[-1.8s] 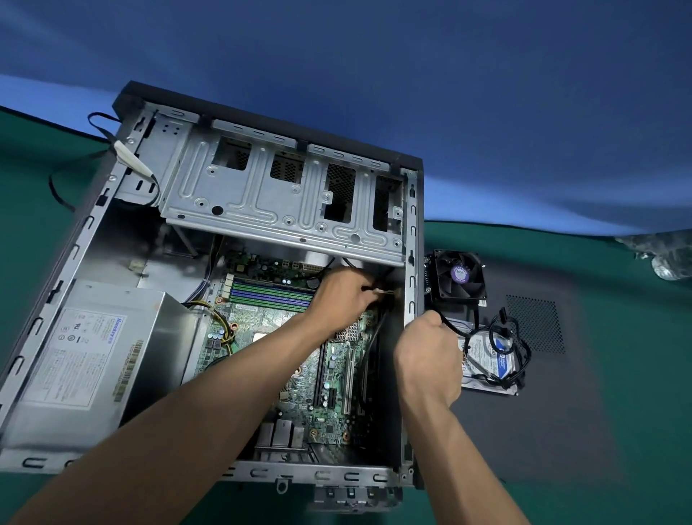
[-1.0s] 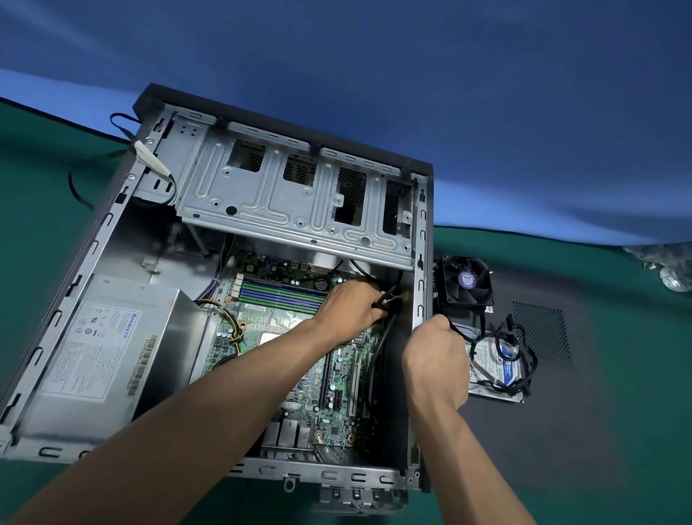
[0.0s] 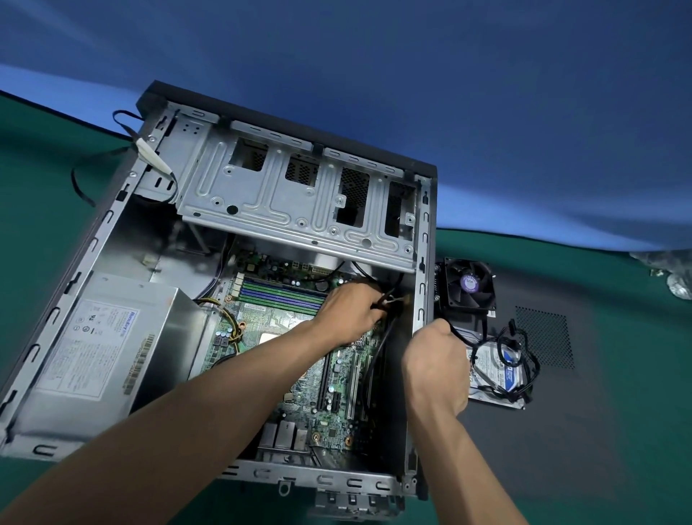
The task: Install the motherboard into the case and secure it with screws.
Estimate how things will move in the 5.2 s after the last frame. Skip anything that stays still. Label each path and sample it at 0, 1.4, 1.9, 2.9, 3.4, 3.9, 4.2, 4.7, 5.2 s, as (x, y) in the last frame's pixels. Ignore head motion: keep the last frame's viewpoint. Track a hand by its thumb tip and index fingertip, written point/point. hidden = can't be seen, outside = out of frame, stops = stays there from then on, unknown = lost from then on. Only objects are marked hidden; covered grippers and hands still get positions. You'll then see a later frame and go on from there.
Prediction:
thin cable with green connector: hidden hidden (337, 276) (303, 319) (305, 307) (275, 290) (289, 290) (289, 287) (272, 279)
black round front-panel cable: (384, 303) (385, 318) (391, 301) stops
left hand: (382, 309)/(381, 314) (370, 318)/(378, 305) (330, 319)/(328, 277) (301, 316)/(301, 339) (282, 311)/(300, 308) (234, 305)/(257, 274) (285, 298)/(278, 279) (262, 281)/(277, 275) (229, 287)/(233, 276)
right hand: (448, 339)/(428, 342) (449, 335)/(424, 339) (426, 281)/(426, 295) (423, 280)/(430, 280) (339, 300)/(330, 260) (275, 286)/(263, 262) (285, 295)/(277, 264) (292, 291)/(286, 274) (273, 278)/(275, 266)

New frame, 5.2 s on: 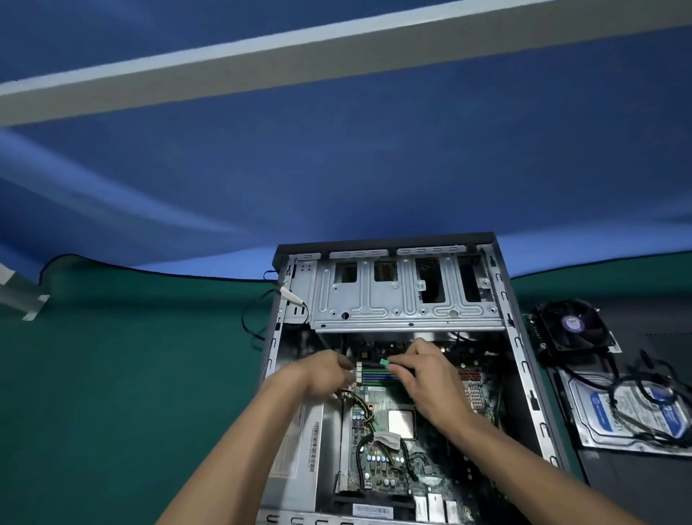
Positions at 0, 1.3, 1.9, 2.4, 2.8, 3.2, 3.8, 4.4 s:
thin cable with green connector: (385, 362) (366, 355) (367, 350) (366, 351) (360, 351) (361, 349) (363, 351) (357, 348)
left hand: (355, 376)/(354, 365) (338, 381)/(344, 368) (340, 383)/(345, 370) (338, 382)/(344, 370) (339, 385)/(345, 372) (340, 388)/(342, 390) (341, 388)/(344, 382) (343, 384)/(345, 384)
right hand: (386, 361)/(384, 351) (368, 350)/(371, 362) (368, 351)/(375, 364) (365, 348)/(371, 360) (356, 345)/(363, 356) (360, 349)/(367, 356) (366, 351)/(370, 361) (359, 351)/(363, 362)

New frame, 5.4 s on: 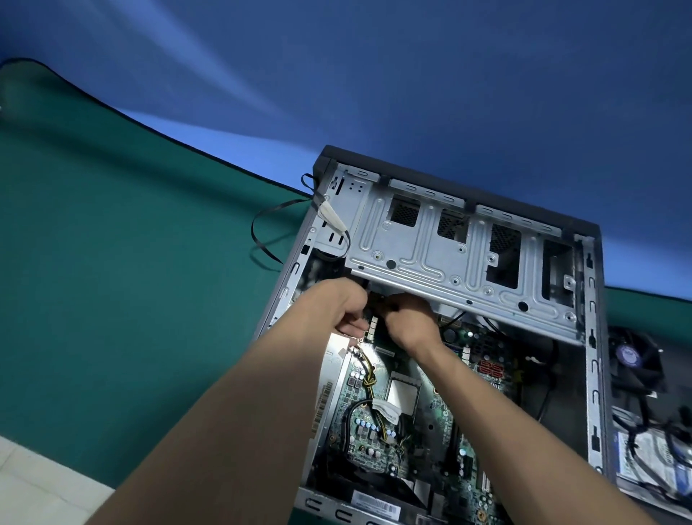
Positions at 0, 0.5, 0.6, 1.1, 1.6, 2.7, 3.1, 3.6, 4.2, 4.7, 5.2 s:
left hand: (350, 311)/(362, 323) (349, 311)/(360, 322) (349, 312)/(360, 321) (349, 309)/(356, 315) (351, 308)/(356, 312) (347, 310)/(354, 312) (348, 311)/(355, 311) (346, 310)/(355, 313) (345, 315)/(354, 312) (349, 306)/(348, 311) (359, 319)/(354, 330)
right hand: (389, 313)/(383, 316) (387, 308)/(383, 314) (386, 309)/(383, 317) (387, 309)/(382, 317) (392, 317)/(388, 328) (379, 302)/(371, 302) (383, 306)/(373, 302) (379, 301)/(369, 298) (374, 301)/(366, 297) (379, 303)/(372, 300) (398, 306)/(391, 318)

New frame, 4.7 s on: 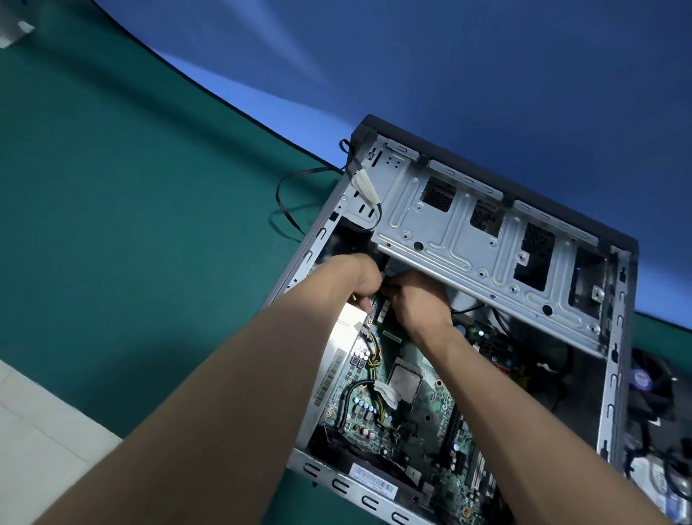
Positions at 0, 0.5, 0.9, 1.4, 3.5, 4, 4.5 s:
multicolored power cable bundle: hidden (416, 283) (505, 318) (608, 365) hidden hidden (435, 298)
left hand: (364, 285)/(361, 291) (372, 300)/(365, 310) (404, 314)/(392, 318) (443, 315)/(406, 319) unknown
right hand: (394, 288)/(386, 284) (416, 291)/(405, 304) (423, 317)/(419, 315) (458, 326)/(458, 345) unknown

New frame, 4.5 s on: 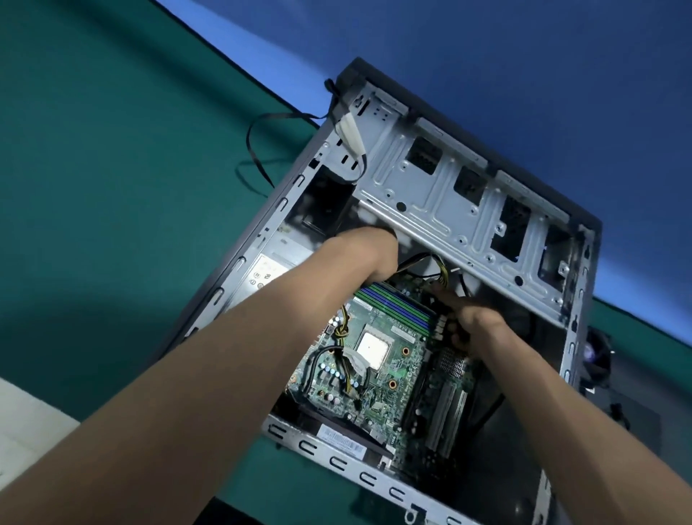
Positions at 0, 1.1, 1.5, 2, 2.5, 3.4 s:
black flat cable with white tag: hidden (343, 128) (390, 167) (496, 154) (504, 166) (499, 202)
multicolored power cable bundle: (417, 259) (453, 295) (491, 302) stops
left hand: (369, 265)/(370, 271) (336, 150)/(338, 136) (417, 168)/(429, 160) (548, 76)/(582, 91) (458, 56)/(468, 46) (632, 304)/(609, 335)
right hand: (441, 296)/(451, 310) (447, 267)/(435, 273) (438, 237)/(431, 241) (522, 169)/(501, 207) (542, 216)/(581, 276) (621, 222)/(629, 275)

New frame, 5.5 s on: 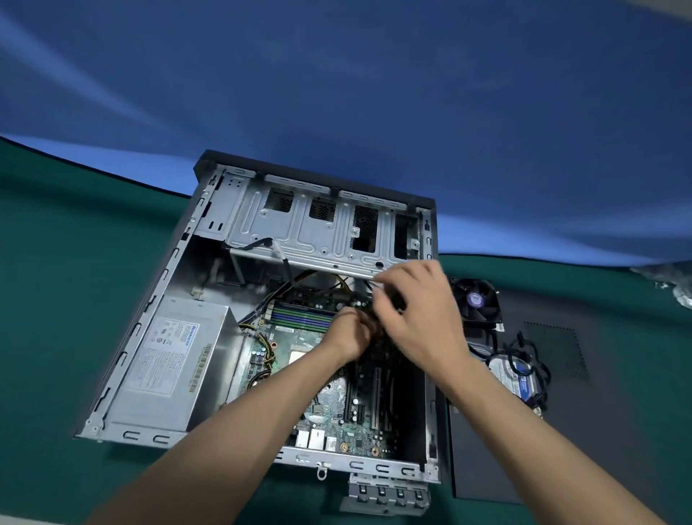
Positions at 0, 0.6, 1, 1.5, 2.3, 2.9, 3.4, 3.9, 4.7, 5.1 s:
black flat cable with white tag: (278, 250) (274, 261) (277, 264) (280, 267) (278, 272) (271, 272) (273, 270) (271, 264) (276, 271) (274, 276)
left hand: (370, 325)/(371, 322) (378, 308)/(378, 312) (390, 316)/(389, 317) (390, 308)/(394, 303) (379, 313)/(389, 311) (379, 311)/(394, 310) (370, 307)/(377, 305) (370, 291)/(371, 294) (382, 319)/(380, 323) (389, 315)/(392, 316)
right hand: (376, 285)/(376, 278) (438, 294)/(432, 311) (437, 294)/(434, 321) (437, 295)/(438, 321) (438, 295)/(436, 321) (438, 295)/(435, 310) (437, 294)/(439, 302) stops

